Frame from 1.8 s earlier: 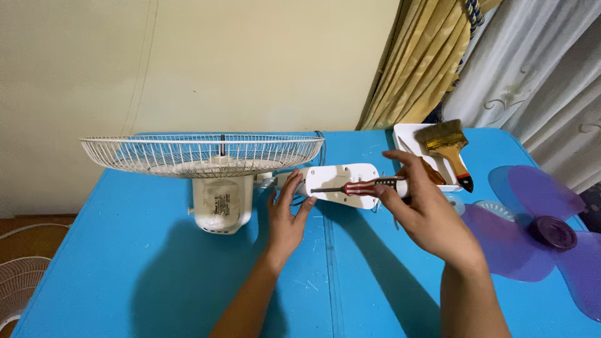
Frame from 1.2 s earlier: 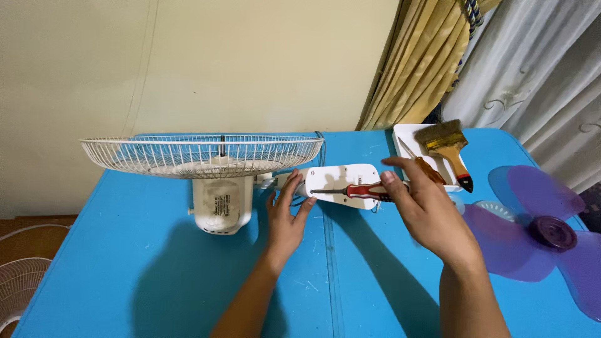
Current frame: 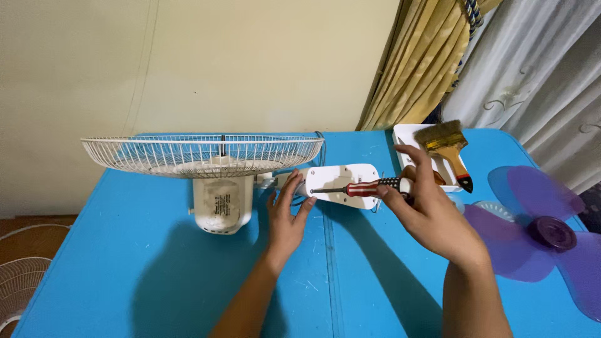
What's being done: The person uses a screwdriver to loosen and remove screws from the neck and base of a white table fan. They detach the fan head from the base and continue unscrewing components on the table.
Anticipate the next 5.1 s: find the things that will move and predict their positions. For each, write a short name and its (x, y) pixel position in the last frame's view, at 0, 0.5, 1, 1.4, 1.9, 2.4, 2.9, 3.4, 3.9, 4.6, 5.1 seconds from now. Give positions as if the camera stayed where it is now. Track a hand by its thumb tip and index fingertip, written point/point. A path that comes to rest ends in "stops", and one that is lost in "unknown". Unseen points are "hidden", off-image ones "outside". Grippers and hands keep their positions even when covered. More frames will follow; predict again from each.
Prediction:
right hand: (385, 188)/(399, 150) (379, 194)/(388, 159) (379, 189)/(391, 152) (384, 194)/(389, 150) (383, 177)/(385, 150) (390, 177)/(390, 159) (384, 175)/(386, 177) (385, 181)/(388, 177) (384, 192)/(392, 165) (386, 186)/(398, 156) (395, 173)/(392, 177)

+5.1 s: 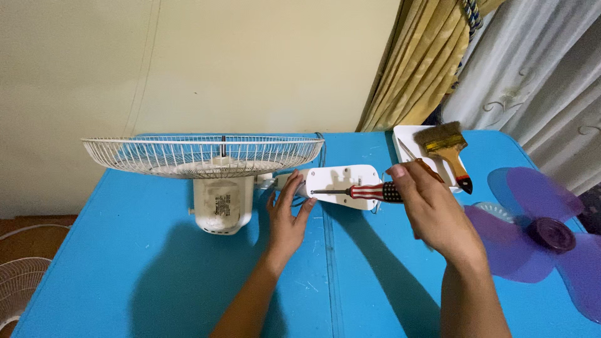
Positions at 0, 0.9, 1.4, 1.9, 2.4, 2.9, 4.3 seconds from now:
right hand: (396, 174)/(392, 177) (389, 183)/(387, 179) (386, 183)/(388, 176) (388, 182)/(390, 176) (386, 185)/(397, 162) (390, 183)/(400, 168) (374, 191)/(388, 163)

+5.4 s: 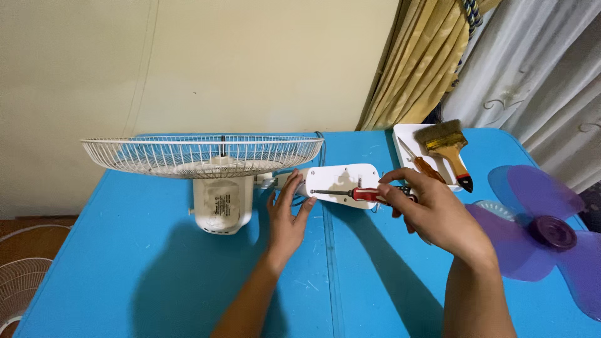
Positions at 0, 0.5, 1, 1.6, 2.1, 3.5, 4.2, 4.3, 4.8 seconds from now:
right hand: (379, 188)/(381, 188) (388, 179)/(392, 164) (378, 184)/(380, 187) (386, 190)/(379, 192) (384, 187)/(378, 191) (389, 184)/(380, 188) stops

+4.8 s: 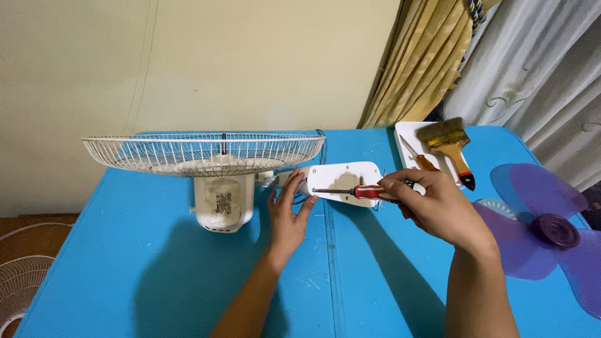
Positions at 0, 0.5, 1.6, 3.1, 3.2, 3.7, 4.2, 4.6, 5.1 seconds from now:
flag-patterned screwdriver: (367, 192) (372, 190) (462, 164) (401, 179) (400, 178) (397, 179) (392, 178) stops
small metal screw: (314, 191) (316, 188) (414, 153) hidden hidden hidden hidden hidden hidden
left hand: (315, 199)/(301, 175) (314, 199)/(301, 175) (319, 200)/(319, 182) (310, 197)/(301, 172) stops
right hand: (390, 183)/(381, 189) (395, 182)/(385, 186) (493, 156)/(477, 163) (430, 173)/(416, 179) (429, 174)/(414, 178) (420, 171)/(412, 180) (405, 178)/(399, 177) (406, 186)/(401, 176) (401, 186)/(408, 151)

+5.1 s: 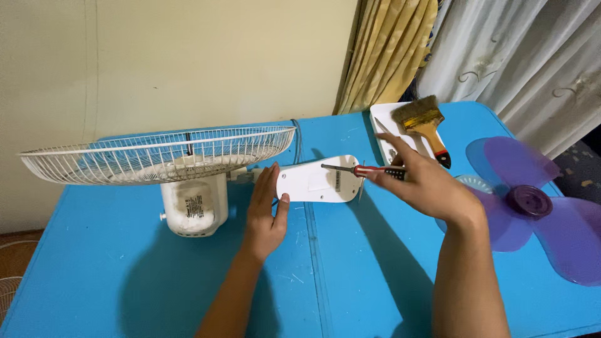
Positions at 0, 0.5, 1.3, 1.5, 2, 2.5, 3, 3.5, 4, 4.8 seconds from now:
right hand: (375, 175)/(381, 139) (384, 154)/(385, 166) (386, 145)/(385, 157) (382, 156)/(384, 154) (382, 164)/(396, 140) (386, 163)/(396, 136) (388, 160)/(395, 151) (385, 159)/(381, 158) (385, 155)/(381, 151) (380, 163)/(388, 148)

